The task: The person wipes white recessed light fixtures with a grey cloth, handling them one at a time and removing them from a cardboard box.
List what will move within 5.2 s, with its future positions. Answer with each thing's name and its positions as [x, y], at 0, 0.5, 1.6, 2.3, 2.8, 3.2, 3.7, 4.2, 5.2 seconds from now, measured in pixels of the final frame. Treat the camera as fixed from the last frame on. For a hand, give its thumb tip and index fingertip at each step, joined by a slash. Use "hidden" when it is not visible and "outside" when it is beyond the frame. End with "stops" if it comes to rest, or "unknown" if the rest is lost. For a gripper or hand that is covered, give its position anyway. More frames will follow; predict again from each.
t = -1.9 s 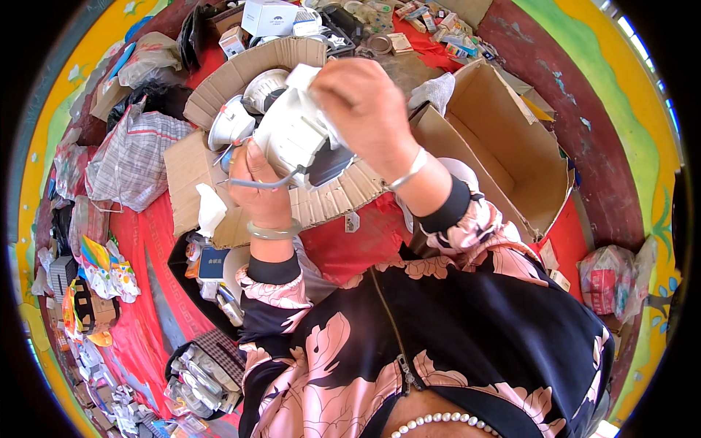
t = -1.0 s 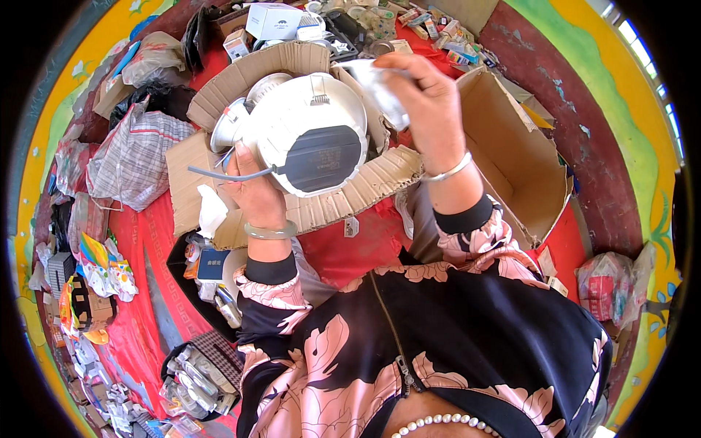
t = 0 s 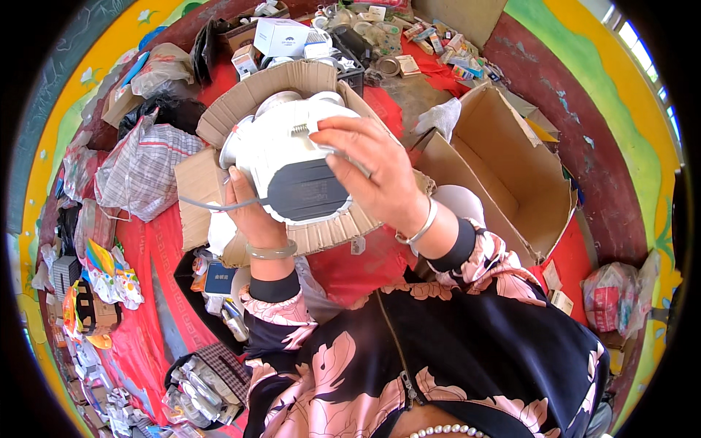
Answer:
white recessed light fixture with grey back: [296, 162] [319, 164] [319, 168] [301, 159] [303, 154] [304, 153] [292, 150] [291, 153] [285, 146]
pale grey wiping cloth: [320, 123] [366, 105] [397, 66] [336, 118] [371, 161] [367, 161] [334, 174] [320, 142] [327, 172]
left hand: [234, 172]/[251, 153] [258, 173]/[270, 171] [241, 169]/[259, 157] [239, 171]/[258, 154] [246, 168]/[262, 148] [250, 171]/[266, 151] [258, 168]/[267, 153] [264, 169]/[273, 153] [259, 173]/[262, 156]
right hand: [339, 151]/[322, 137] [381, 102]/[371, 75] [409, 58]/[408, 39] [353, 135]/[334, 117] [371, 143]/[367, 133] [360, 138]/[354, 129] [346, 164]/[338, 159] [324, 156]/[306, 125] [322, 198]/[324, 155]

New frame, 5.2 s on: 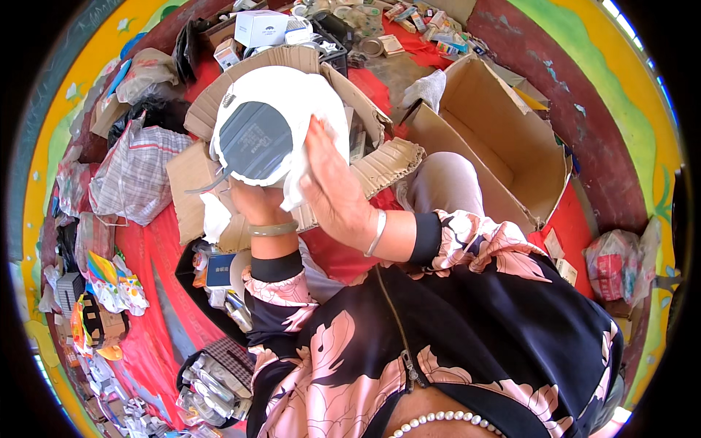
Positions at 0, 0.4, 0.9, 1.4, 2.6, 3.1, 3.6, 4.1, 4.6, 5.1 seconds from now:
white recessed light fixture with grey back: [272, 127] [288, 134] [252, 130] [287, 134] [322, 143] [283, 130] [285, 132] [290, 131] [299, 124] [304, 129]
pale grey wiping cloth: [312, 142] [299, 90] [387, 116] [304, 84] [354, 87] [345, 156] [306, 129] [305, 136] [291, 164] [290, 155]
left hand: [248, 156]/[249, 140] [221, 156]/[243, 136] [216, 164]/[223, 148] [241, 153]/[249, 138] [246, 148]/[265, 134] [226, 158]/[240, 136] [242, 153]/[249, 136] [243, 148]/[256, 133] [250, 150]/[260, 133] [249, 151]/[262, 135]
right hand: [309, 170]/[308, 126] [319, 96]/[299, 78] [388, 88]/[377, 70] [314, 93]/[296, 83] [351, 90]/[346, 79] [342, 138]/[334, 139] [329, 136]/[319, 106] [320, 154]/[309, 119] [314, 173]/[299, 142] [312, 176]/[294, 150]

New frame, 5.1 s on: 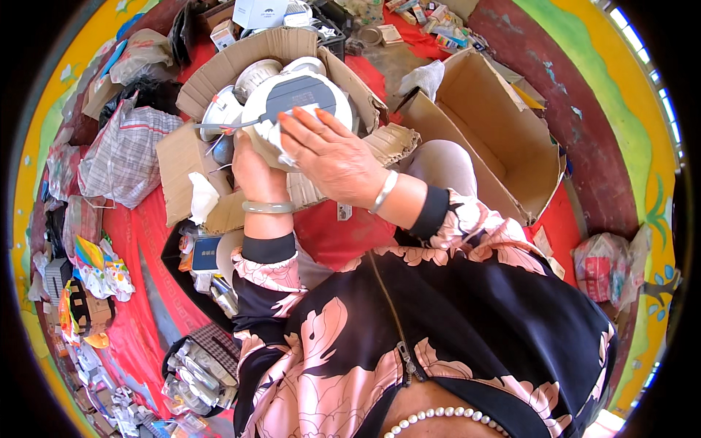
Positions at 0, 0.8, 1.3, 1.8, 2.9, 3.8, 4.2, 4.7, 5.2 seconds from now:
white recessed light fixture with grey back: [298, 109] [288, 110] [335, 80] [330, 152] [298, 109] [297, 107] [298, 111] [298, 117] [306, 128]
pale grey wiping cloth: [283, 134] [344, 128] [395, 85] [374, 128] [346, 64] [355, 76] [316, 69] [357, 62] [348, 93]
left hand: [240, 130]/[255, 114] [243, 133]/[251, 121] [201, 127]/[208, 117] [297, 118]/[297, 125] [252, 107]/[264, 116] [248, 117]/[258, 118] [243, 120]/[260, 113] [239, 120]/[257, 113] [240, 120]/[256, 116]
right hand: [304, 156]/[287, 128] [340, 95]/[322, 106] [374, 51]/[371, 56] [313, 115]/[320, 107] [357, 62]/[345, 44] [361, 60]/[348, 54] [320, 71]/[306, 62] [370, 36]/[363, 23] [336, 93]/[313, 68]

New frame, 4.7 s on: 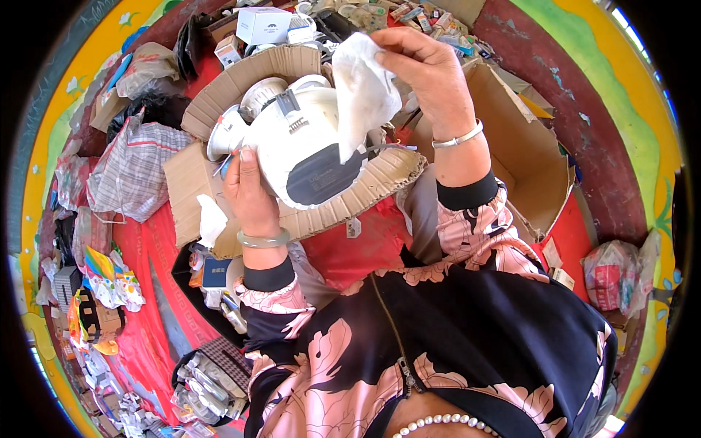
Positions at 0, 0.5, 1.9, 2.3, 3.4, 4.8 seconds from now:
pale grey wiping cloth: [361, 90] [353, 124] [334, 116] [330, 128] [341, 134] [299, 133]
left hand: [244, 150]/[262, 141] [245, 150]/[261, 144] [229, 156]/[247, 144] [244, 154]/[256, 151] [273, 151]/[272, 155] [272, 154]/[271, 153]
right hand: [374, 62]/[366, 47] [341, 124]/[316, 98] [342, 111]/[330, 89] [345, 126]/[323, 112] [330, 100]/[333, 83] [313, 155]/[291, 125]

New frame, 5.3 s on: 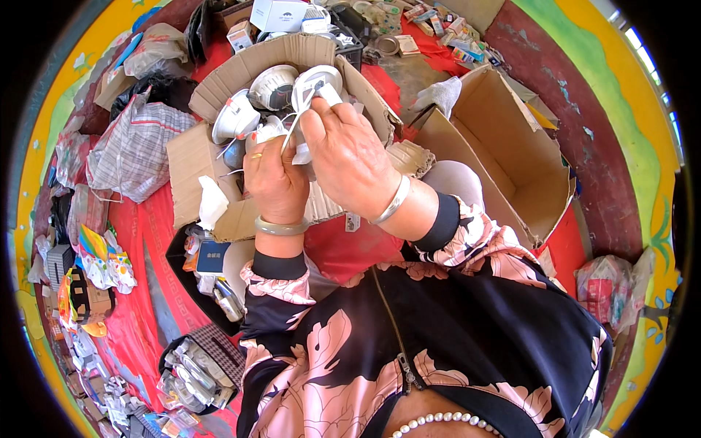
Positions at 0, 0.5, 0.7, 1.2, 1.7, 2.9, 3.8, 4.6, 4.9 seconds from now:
white recessed light fixture with grey back: [300, 137] [288, 125] [308, 132] [290, 133] [299, 131] [292, 124] [295, 135] [276, 115] [276, 116]
pale grey wiping cloth: [321, 109] [345, 119] [340, 63] [319, 73] [326, 74] [306, 108] [321, 92] [322, 110] [333, 103]
left hand: [290, 140]/[287, 135] [252, 136]/[261, 148] [264, 131]/[275, 140] [254, 138]/[263, 140] [250, 139]/[263, 141] [241, 144]/[256, 132] [248, 135]/[265, 123] [225, 144]/[241, 120] [230, 143]/[243, 121]
right hand: [317, 148]/[314, 128] [367, 86]/[352, 61] [323, 97]/[315, 72] [318, 113]/[312, 92] [335, 110]/[326, 101] [274, 180]/[247, 153] [284, 141]/[270, 104] [312, 114]/[321, 78] [315, 128]/[324, 90]

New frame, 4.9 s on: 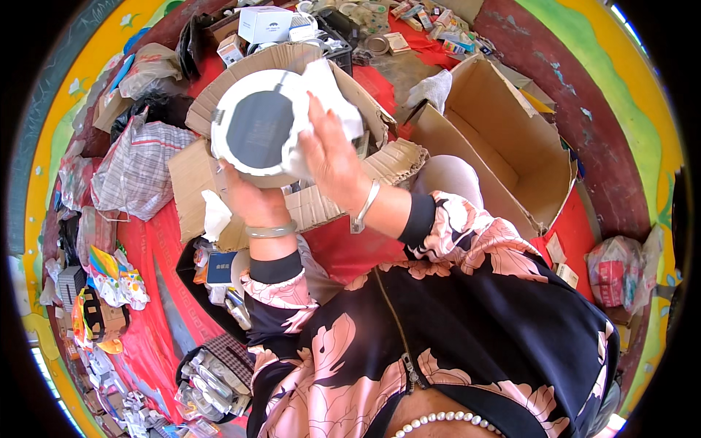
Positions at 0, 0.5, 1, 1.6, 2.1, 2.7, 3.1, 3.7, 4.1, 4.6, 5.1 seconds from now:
white recessed light fixture with grey back: [268, 127] [273, 125] [309, 106] [307, 124] [306, 118] [322, 136] [307, 125] [307, 113] [285, 120] [278, 127] [265, 133]
pale grey wiping cloth: [320, 109] [333, 120] [333, 94] [299, 174] [300, 178] [286, 71] [265, 89] [241, 129] [272, 96] [291, 163] [309, 115]
left hand: [226, 157]/[238, 134] [227, 158]/[237, 131] [231, 140]/[268, 128] [265, 164]/[274, 124] [270, 164]/[271, 124] [289, 173]/[288, 131] [277, 165]/[274, 127] [231, 170]/[267, 123] [223, 157]/[244, 123] [233, 164]/[261, 123] [223, 174]/[249, 130]
right hand: [304, 135]/[310, 98] [326, 95]/[314, 81] [333, 125]/[324, 106] [308, 174]/[278, 146] [310, 176]/[287, 141] [298, 92]/[284, 57] [286, 96]/[263, 76] [280, 182]/[247, 152] [264, 133]/[251, 96] [282, 164]/[243, 146] [296, 123]/[266, 108]

